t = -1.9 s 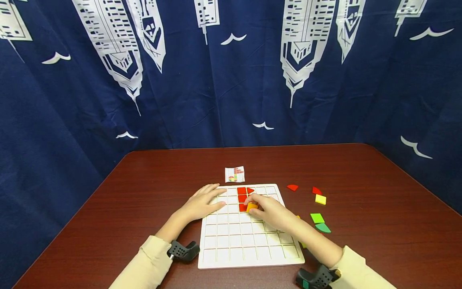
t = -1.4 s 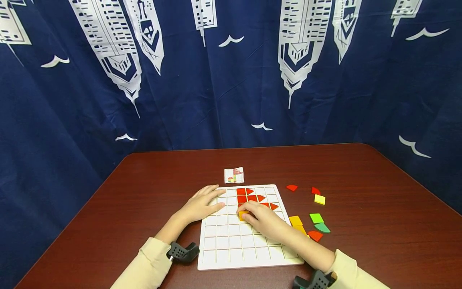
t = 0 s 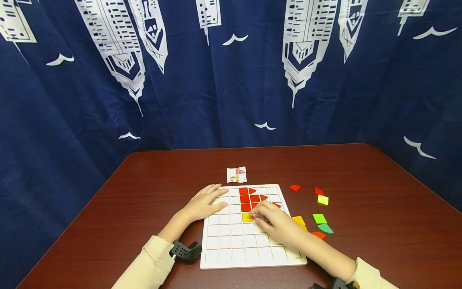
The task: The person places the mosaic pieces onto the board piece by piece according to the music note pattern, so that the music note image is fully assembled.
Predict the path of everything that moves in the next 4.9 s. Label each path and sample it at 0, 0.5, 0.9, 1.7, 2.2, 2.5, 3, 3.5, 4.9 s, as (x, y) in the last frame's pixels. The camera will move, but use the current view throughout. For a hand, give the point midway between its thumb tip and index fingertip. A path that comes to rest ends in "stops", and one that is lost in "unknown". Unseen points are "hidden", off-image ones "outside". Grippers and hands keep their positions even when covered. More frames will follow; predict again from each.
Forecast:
orange square tile: (298, 221) (298, 221) (298, 221) (298, 221) (300, 222) (301, 222) (288, 214) (251, 220) (248, 228)
right hand: (257, 218) (297, 216) (308, 216) (303, 223) (305, 225) (306, 225) (288, 215) (255, 219) (252, 228)

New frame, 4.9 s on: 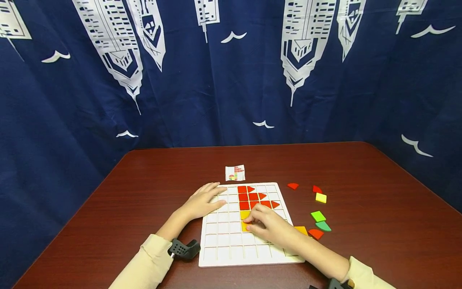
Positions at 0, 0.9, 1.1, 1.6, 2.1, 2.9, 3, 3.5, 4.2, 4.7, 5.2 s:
right hand: (250, 226) (297, 193) (311, 187) (320, 189) (320, 189) (321, 187) (321, 187) (316, 188) (318, 190) (329, 198) (322, 212)

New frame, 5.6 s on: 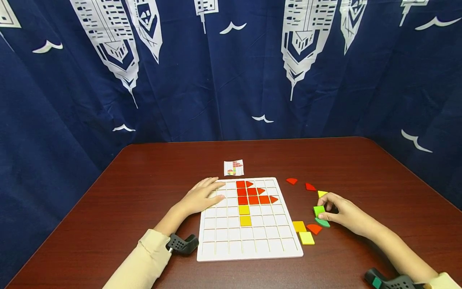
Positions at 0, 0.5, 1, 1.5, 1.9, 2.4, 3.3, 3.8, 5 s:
red quarter-circle tile: (310, 187) (310, 187) (310, 187) (310, 187) (310, 187) (310, 187) (310, 186) (311, 186) (261, 212)
lime green square tile: (319, 211) (302, 200) (254, 221) (247, 233) stops
right hand: (322, 213) (304, 200) (256, 221) (250, 231) (249, 233) (268, 208) (312, 185) (313, 186) (265, 212)

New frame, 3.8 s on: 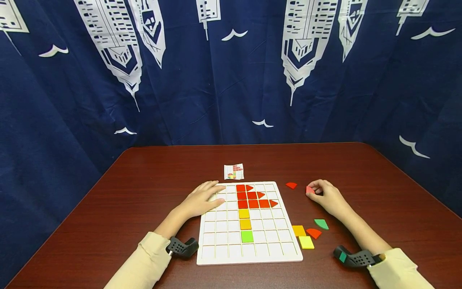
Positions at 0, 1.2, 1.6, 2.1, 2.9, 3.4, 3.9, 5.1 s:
red quarter-circle tile: (310, 190) (260, 216) (251, 243) (250, 247) (247, 251) stops
right hand: (313, 190) (265, 215) (255, 241) (253, 249) (250, 253) (259, 237) (296, 204) (323, 198)

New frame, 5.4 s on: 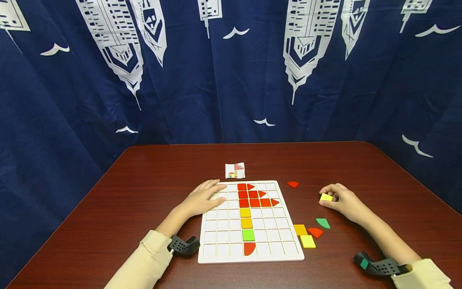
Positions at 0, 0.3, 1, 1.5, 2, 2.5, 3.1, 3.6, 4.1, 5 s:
yellow square tile: (326, 197) (314, 196) (265, 218) (237, 241) (235, 249) stops
right hand: (324, 197) (314, 196) (267, 217) (238, 240) (235, 247) (238, 247) (249, 246) (293, 235) (307, 242) (302, 228)

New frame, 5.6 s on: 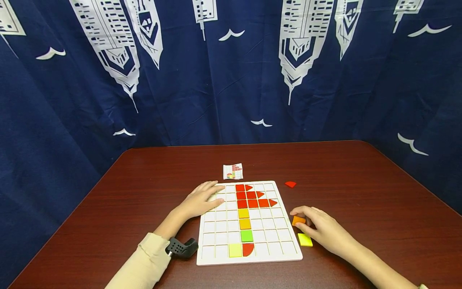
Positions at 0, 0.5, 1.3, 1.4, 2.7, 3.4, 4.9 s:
orange square tile: (299, 221) (268, 223) (235, 234) stops
right hand: (298, 222) (268, 225) (235, 233) (234, 235) (239, 236) (288, 225) (311, 226)

